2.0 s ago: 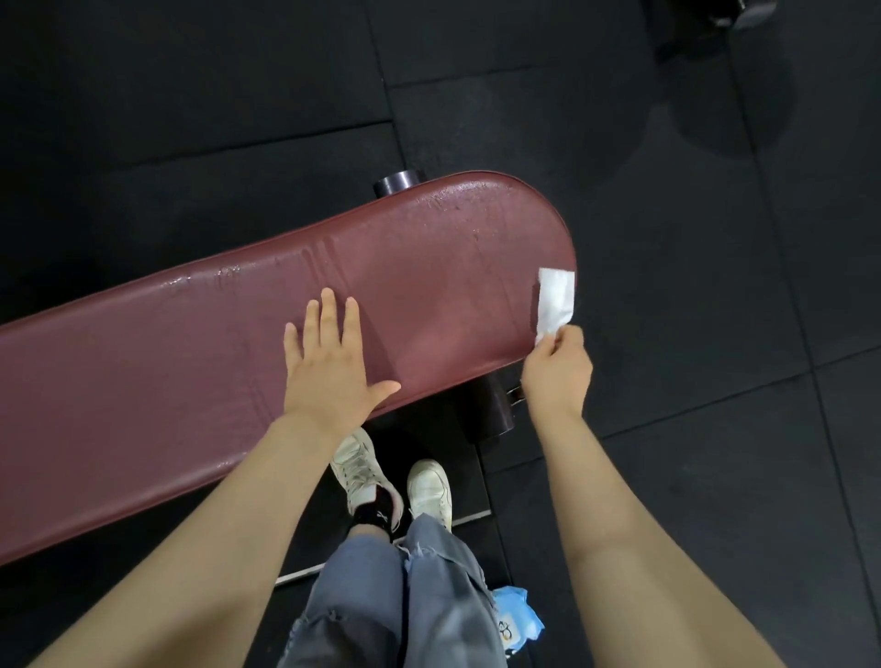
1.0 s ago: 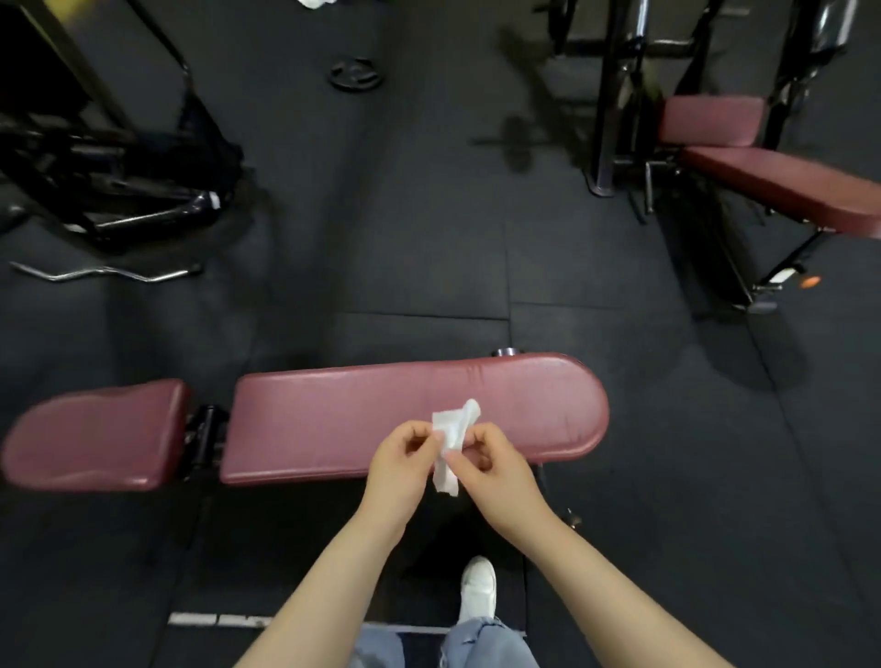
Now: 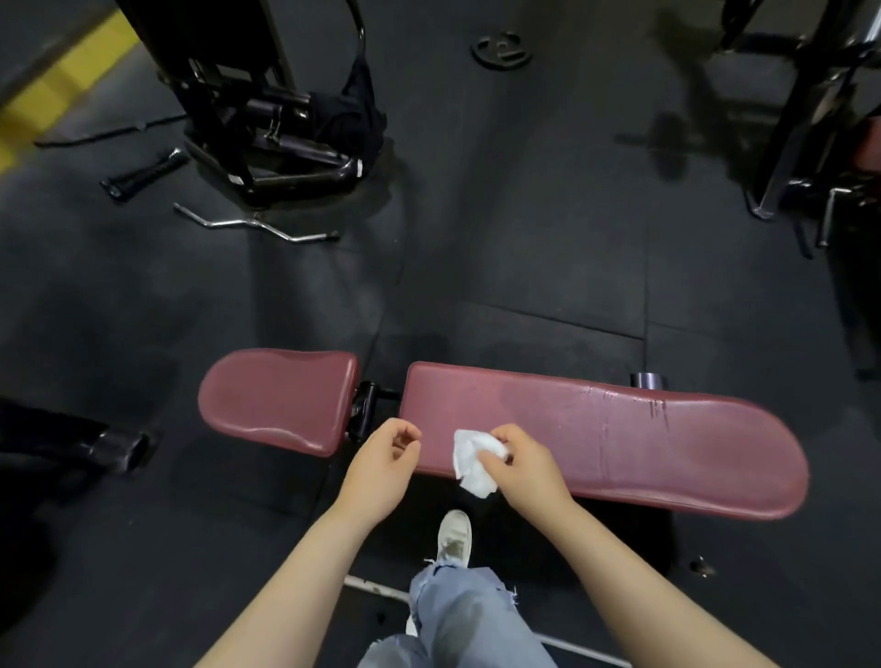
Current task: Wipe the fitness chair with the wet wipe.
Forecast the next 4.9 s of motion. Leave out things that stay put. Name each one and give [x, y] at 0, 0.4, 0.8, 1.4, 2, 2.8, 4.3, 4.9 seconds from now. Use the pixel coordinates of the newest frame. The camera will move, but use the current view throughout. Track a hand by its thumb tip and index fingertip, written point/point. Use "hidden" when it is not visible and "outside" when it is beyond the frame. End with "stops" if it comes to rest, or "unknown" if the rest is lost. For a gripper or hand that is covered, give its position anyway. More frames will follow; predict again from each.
white wet wipe: [476, 460] [504, 415] [543, 386] [459, 364] [546, 382] [477, 381] [428, 440] [389, 448]
left hand: [416, 443]/[421, 439] [397, 429]/[406, 423] [410, 428]/[416, 417] [391, 422]/[388, 403] [400, 437]/[403, 408] [388, 457]/[400, 423] [382, 479]/[394, 453] [381, 445]/[397, 445]
right hand: [485, 454]/[485, 447] [511, 411]/[500, 413] [552, 390]/[551, 387] [442, 379]/[436, 364] [530, 399]/[538, 384] [457, 402]/[457, 390] [451, 456]/[439, 444] [404, 475]/[389, 456]

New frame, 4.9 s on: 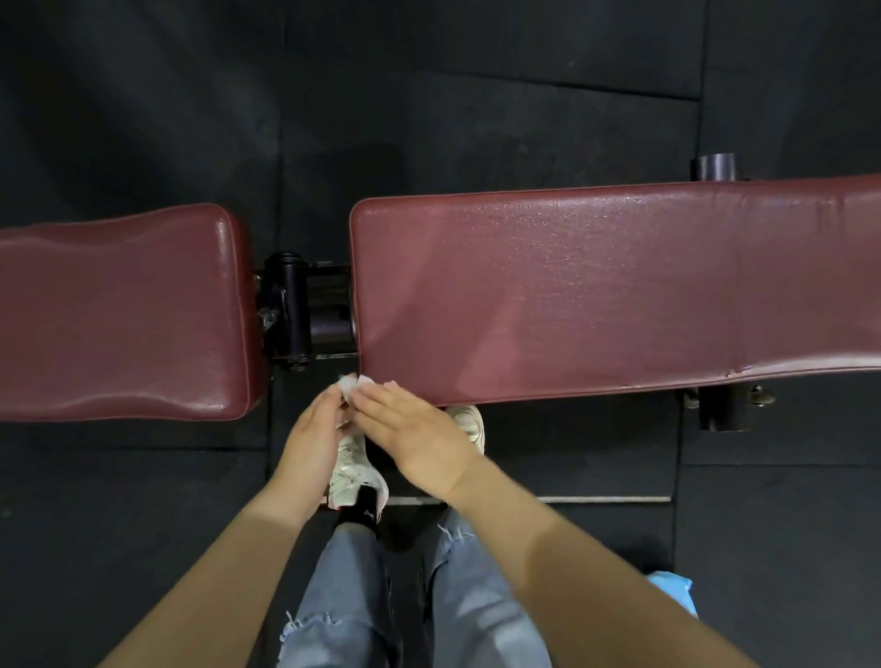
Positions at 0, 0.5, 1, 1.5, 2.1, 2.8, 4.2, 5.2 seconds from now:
white wet wipe: [354, 386] [622, 353] [370, 402] [657, 368] [366, 383] [373, 313] [461, 199] [557, 232]
left hand: [337, 387]/[367, 378] [339, 388]/[365, 371] [323, 381]/[357, 380] [345, 386]/[363, 370] [317, 372]/[342, 364] [340, 378]/[363, 361] [399, 373]/[392, 312] [456, 373]/[454, 300]
right hand: [395, 426]/[358, 399] [641, 410]/[621, 361] [427, 412]/[394, 402] [730, 428]/[670, 378] [378, 371]/[362, 367] [400, 301]/[392, 297] [491, 221]/[485, 213] [579, 232]/[576, 235]

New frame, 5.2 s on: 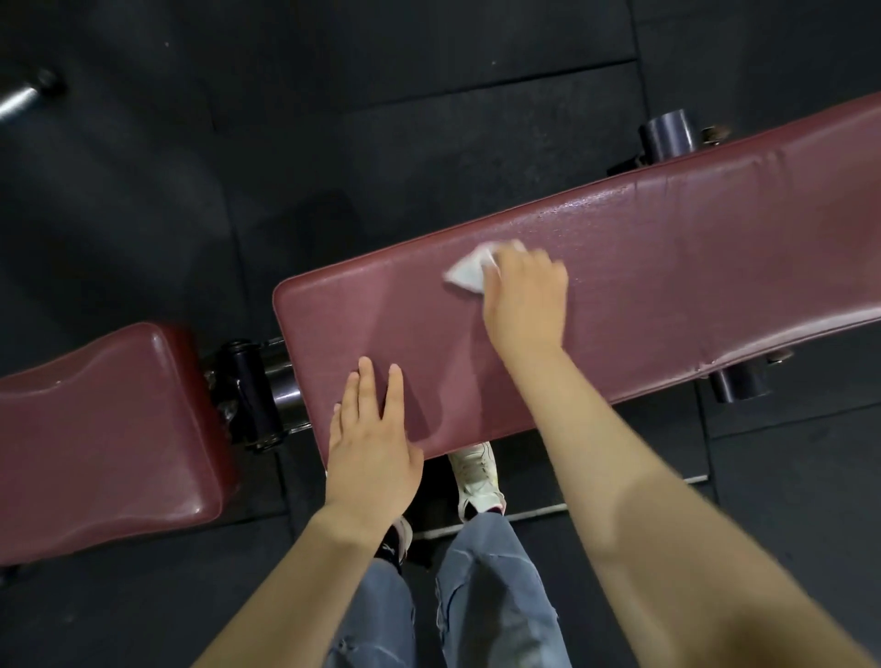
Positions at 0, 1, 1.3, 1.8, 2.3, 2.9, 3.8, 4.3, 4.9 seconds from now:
white wet wipe: [476, 267] [584, 330] [562, 205] [613, 242] [628, 453] [680, 341] hidden hidden hidden
left hand: [409, 433]/[388, 361] [448, 434]/[393, 352] [447, 435]/[394, 350] [447, 425]/[393, 336] [450, 429]/[396, 334] [491, 365]/[450, 276] unknown
right hand: [497, 264]/[497, 265] [603, 357]/[598, 356] [580, 217]/[583, 223] [626, 254]/[628, 253] [651, 465]/[653, 467] [706, 332]/[704, 333] unknown

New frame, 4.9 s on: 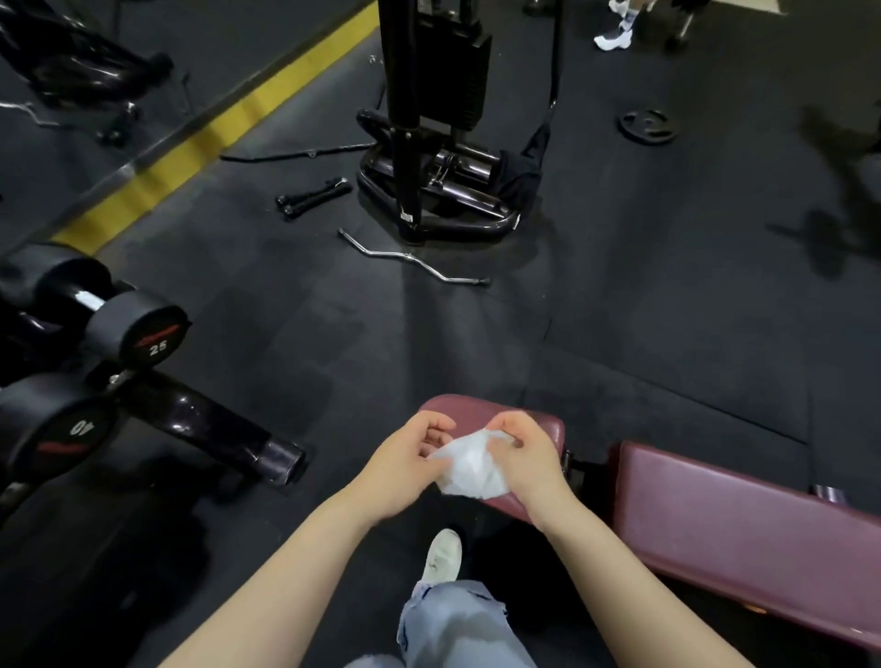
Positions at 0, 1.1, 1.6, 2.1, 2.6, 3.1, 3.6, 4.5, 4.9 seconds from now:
white wet wipe: [474, 464] [551, 408] [441, 395] [440, 401] [529, 437] [523, 432] [414, 417] [523, 456] [426, 433]
left hand: [446, 465]/[456, 432] [407, 418]/[414, 407] [406, 428]/[421, 420] [402, 425]/[412, 421] stops
right hand: [496, 450]/[483, 434] [554, 421]/[553, 410] [445, 409]/[436, 405] [437, 422]/[432, 407] [512, 448]/[516, 432] [525, 457]/[516, 435] [420, 439]/[411, 423] [518, 487]/[510, 461] [426, 463]/[417, 441]

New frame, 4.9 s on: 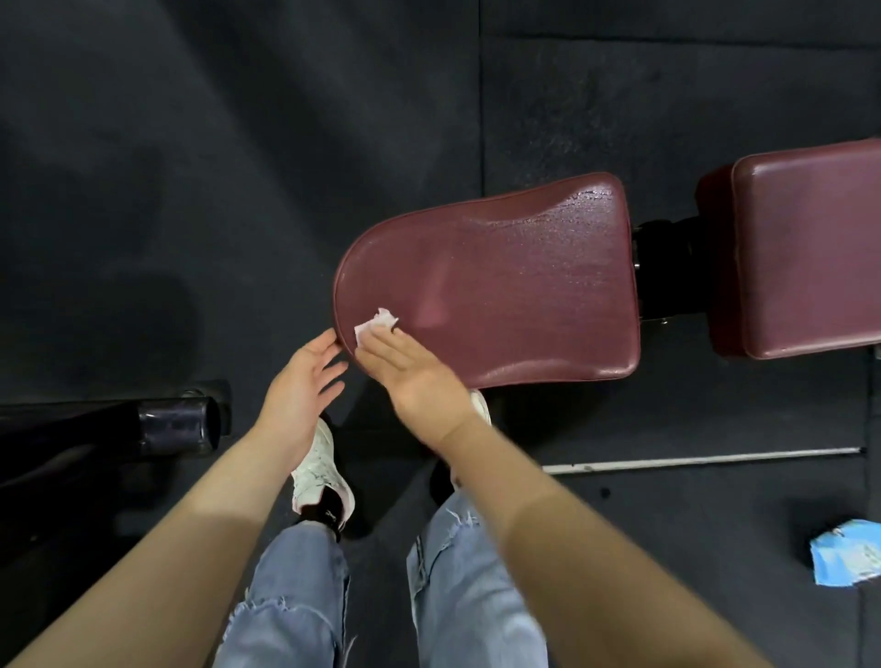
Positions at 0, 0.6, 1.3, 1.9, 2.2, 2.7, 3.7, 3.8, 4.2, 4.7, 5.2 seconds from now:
white wet wipe: [376, 326] [369, 355] [400, 360] [371, 349] [517, 361] [518, 356] [354, 337] [376, 236] [384, 303] [408, 347] [440, 368]
left hand: [319, 352]/[340, 326] [335, 354]/[355, 324] [327, 357]/[340, 326] [327, 353]/[339, 329] [322, 360]/[341, 329] [322, 358]/[338, 327] [313, 356]/[328, 330] [315, 356]/[331, 327] [328, 349]/[335, 309] [347, 333]/[344, 283] [370, 337]/[363, 279]
right hand: [404, 380]/[367, 350] [399, 398]/[368, 379] [445, 401]/[408, 381] [391, 396]/[360, 368] [557, 392]/[524, 378] [537, 382]/[521, 357] [373, 317]/[371, 322] [388, 218]/[393, 225] [418, 307]/[408, 309] [447, 354]/[433, 347] [481, 396]/[461, 374]

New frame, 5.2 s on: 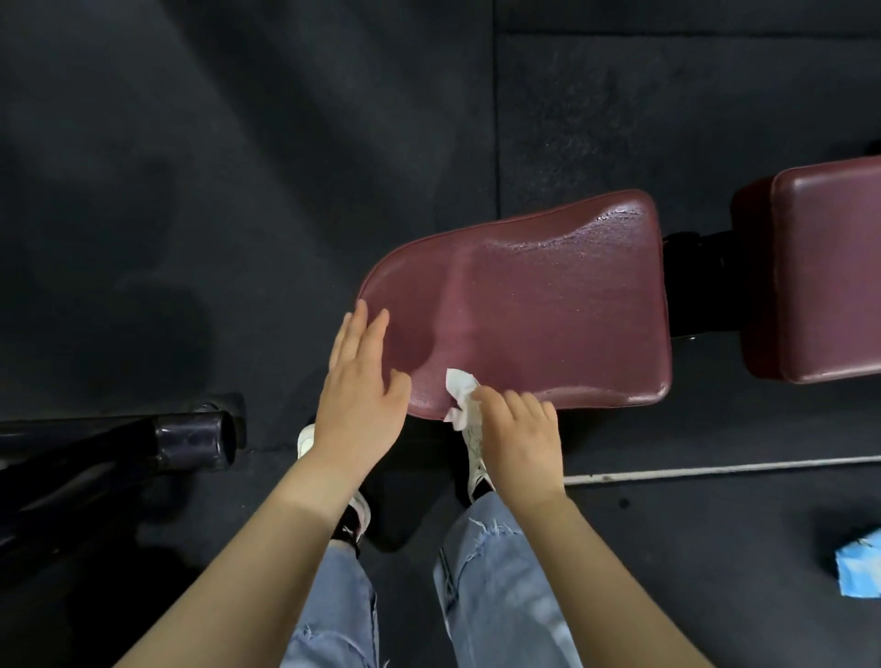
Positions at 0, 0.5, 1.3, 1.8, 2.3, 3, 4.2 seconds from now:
white wet wipe: [461, 397] [473, 328] [542, 351] [525, 247] [553, 209] [607, 236] [645, 188]
left hand: [390, 369]/[381, 307] [416, 374]/[422, 304] [456, 370]/[464, 300] [452, 370]/[464, 301] [466, 365]/[476, 295] [515, 355]/[500, 287] [496, 374]/[491, 297]
right hand: [505, 426]/[484, 403] [513, 343]/[505, 337] [543, 376]/[552, 373] [523, 274]/[527, 277] [557, 233]/[563, 230] [610, 270]/[620, 276] [652, 194]/[654, 203]

